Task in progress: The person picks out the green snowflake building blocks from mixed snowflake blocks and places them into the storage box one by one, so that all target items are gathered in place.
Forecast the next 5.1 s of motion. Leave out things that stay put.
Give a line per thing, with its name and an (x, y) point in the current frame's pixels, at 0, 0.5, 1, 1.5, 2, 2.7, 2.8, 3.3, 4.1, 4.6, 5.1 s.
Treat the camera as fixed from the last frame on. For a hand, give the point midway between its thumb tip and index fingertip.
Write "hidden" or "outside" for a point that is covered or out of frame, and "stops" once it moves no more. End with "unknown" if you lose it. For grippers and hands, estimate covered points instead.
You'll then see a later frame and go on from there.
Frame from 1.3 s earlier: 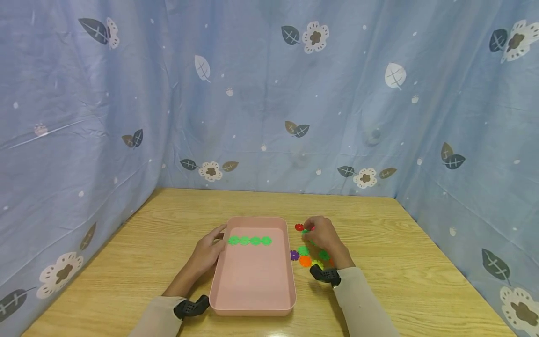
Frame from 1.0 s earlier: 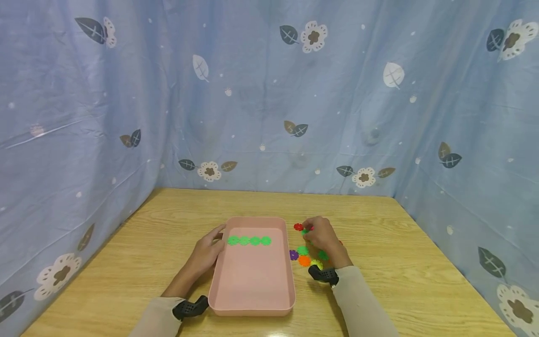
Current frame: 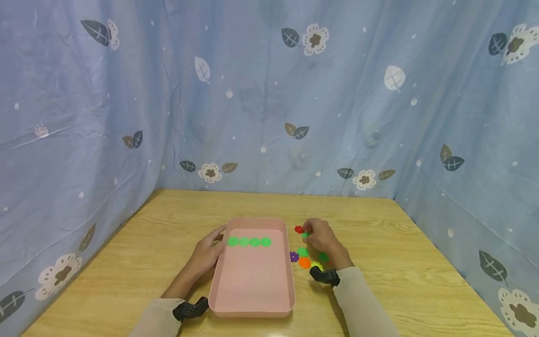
green snowflake block: (306, 235) (306, 235) (303, 235) (297, 226) (287, 223) (277, 238) (275, 240) stops
right hand: (304, 236) (303, 238) (301, 238) (298, 224) (288, 222) (278, 236) (279, 238) (280, 240) (284, 234) (280, 225) (296, 233)

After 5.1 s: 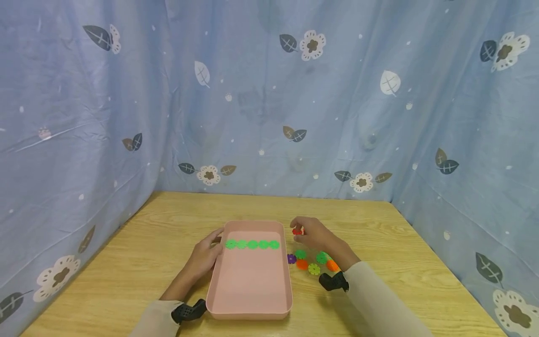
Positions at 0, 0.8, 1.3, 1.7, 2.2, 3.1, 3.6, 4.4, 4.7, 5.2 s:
green snowflake block: (301, 254) (300, 251) (299, 250) (297, 243) (288, 233) (258, 232) (243, 243) (229, 258) stops
right hand: (294, 234) (300, 255) (300, 253) (299, 243) (288, 233) (256, 231) (244, 241) (235, 257) (235, 255) (235, 252)

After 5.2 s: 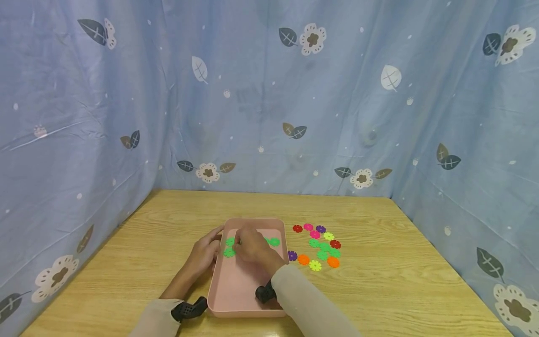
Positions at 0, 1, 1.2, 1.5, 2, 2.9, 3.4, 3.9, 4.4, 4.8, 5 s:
green snowflake block: (315, 243) (315, 243) (315, 243) (315, 243) (315, 243) (315, 243) (315, 243) (314, 243) (312, 240) (308, 230) (304, 228)
right hand: (235, 250) (238, 247) (243, 240) (251, 231) (278, 223) (307, 239) (313, 246) (315, 247) (313, 239) (307, 230) (305, 227)

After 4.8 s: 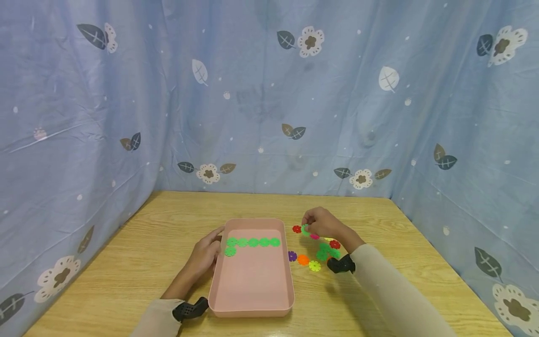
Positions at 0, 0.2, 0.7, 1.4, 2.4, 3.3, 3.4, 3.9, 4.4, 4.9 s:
green snowflake block: (307, 229) (303, 227) (292, 226) (271, 227) (252, 243) (245, 252) stops
right hand: (306, 229) (304, 227) (291, 224) (270, 226) (252, 243) (247, 253) (247, 253) (246, 253) (253, 243) (279, 234)

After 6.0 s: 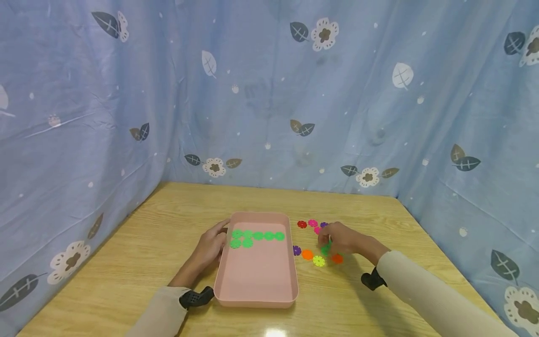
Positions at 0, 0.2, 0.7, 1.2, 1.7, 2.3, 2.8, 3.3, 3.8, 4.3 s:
green snowflake block: (326, 251) (326, 251) (325, 252) (323, 252) (316, 240) (299, 229) (284, 225) (274, 231) (261, 242) (258, 244)
right hand: (326, 253) (328, 256) (329, 255) (330, 253) (321, 241) (300, 228) (283, 225) (274, 231) (262, 241) (261, 245)

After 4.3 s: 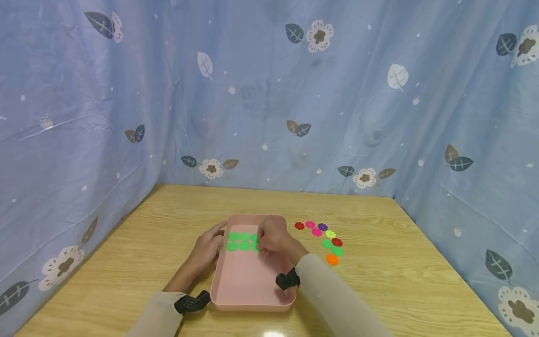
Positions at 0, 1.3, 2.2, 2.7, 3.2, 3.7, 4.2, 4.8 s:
right hand: (258, 247) (260, 237) (281, 230) (300, 231) (317, 232) (328, 244) stops

